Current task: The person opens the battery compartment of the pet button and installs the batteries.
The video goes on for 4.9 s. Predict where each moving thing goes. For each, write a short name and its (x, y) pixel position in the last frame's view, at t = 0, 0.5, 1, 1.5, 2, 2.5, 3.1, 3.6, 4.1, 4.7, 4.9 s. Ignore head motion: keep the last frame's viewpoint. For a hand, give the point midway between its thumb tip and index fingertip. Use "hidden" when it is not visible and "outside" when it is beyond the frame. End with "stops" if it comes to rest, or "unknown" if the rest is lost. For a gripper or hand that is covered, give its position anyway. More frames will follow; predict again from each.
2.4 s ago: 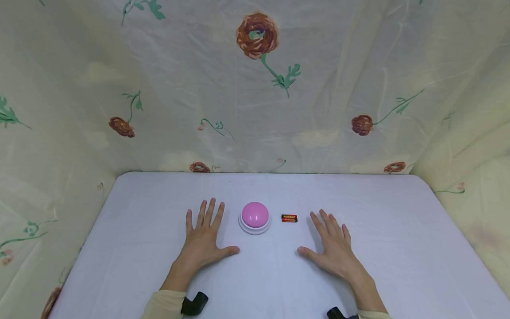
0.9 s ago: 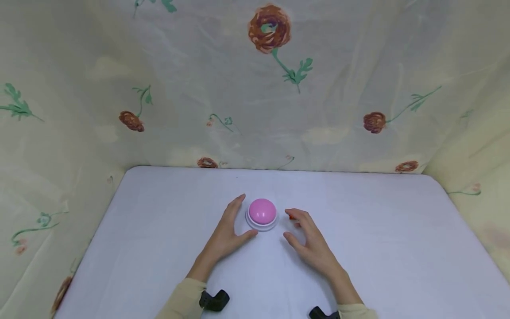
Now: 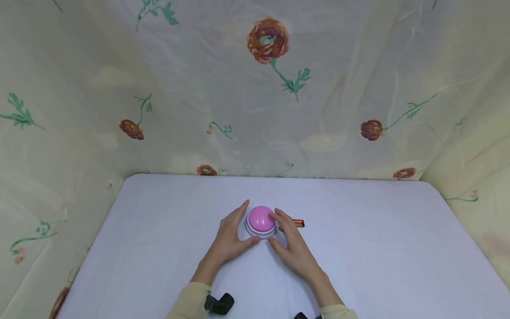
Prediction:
pink and white pet button: (261, 222) (261, 222) (261, 222) (262, 221) (261, 220) (263, 225) (262, 228) stops

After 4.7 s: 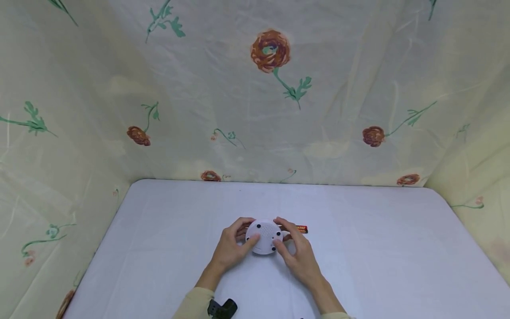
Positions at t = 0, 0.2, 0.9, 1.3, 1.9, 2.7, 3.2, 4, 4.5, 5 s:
left hand: (268, 224) (266, 222) (267, 224) (272, 227) (272, 231) stops
right hand: (283, 226) (281, 228) (277, 233) (278, 232) (278, 232) (280, 231) (277, 234) (276, 235) (274, 236) (275, 239)

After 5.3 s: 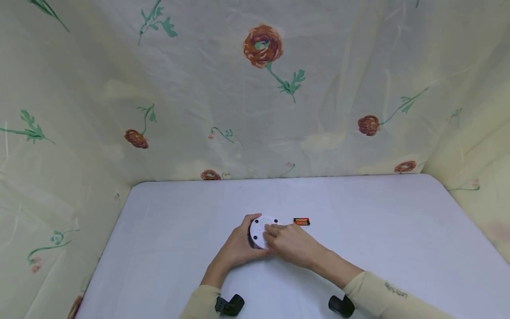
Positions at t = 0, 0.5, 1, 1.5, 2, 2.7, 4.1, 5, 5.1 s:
white battery cover: (265, 238) (265, 238) (266, 238) (265, 236) (265, 236) (283, 249) (286, 263) stops
right hand: (276, 235) (275, 234) (275, 235) (277, 235) (279, 236) (297, 248) (298, 262) (315, 219) (314, 219)

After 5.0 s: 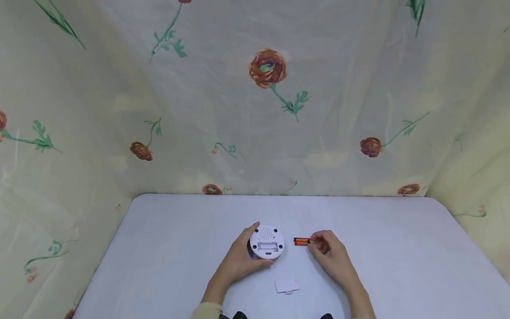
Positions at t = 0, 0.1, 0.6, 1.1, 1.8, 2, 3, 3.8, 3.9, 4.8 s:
orange and black battery: (302, 244) (302, 244) (302, 245) (302, 245) (302, 240) (302, 240) (292, 238) (286, 239) (286, 238) (281, 242)
right hand: (316, 237) (315, 238) (313, 239) (313, 240) (314, 235) (313, 234) (303, 232) (297, 234) (296, 234) (292, 236)

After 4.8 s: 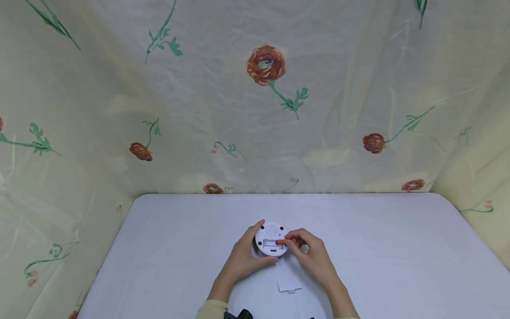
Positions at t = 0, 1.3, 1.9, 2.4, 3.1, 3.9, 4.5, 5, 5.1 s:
orange and black battery: (282, 242) (273, 242) stops

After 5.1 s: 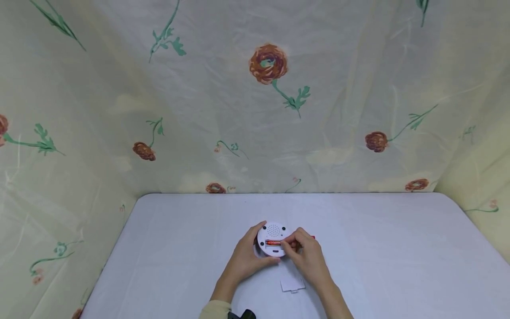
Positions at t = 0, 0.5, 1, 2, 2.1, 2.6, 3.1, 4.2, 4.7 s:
orange and black battery: (312, 237) (312, 237) (310, 238) (307, 239) (307, 238) (307, 238) (308, 233) (301, 229) (299, 230)
right hand: (290, 238) (290, 238) (298, 229) (309, 233) (309, 233) (310, 232) (311, 228) (305, 225) (303, 225)

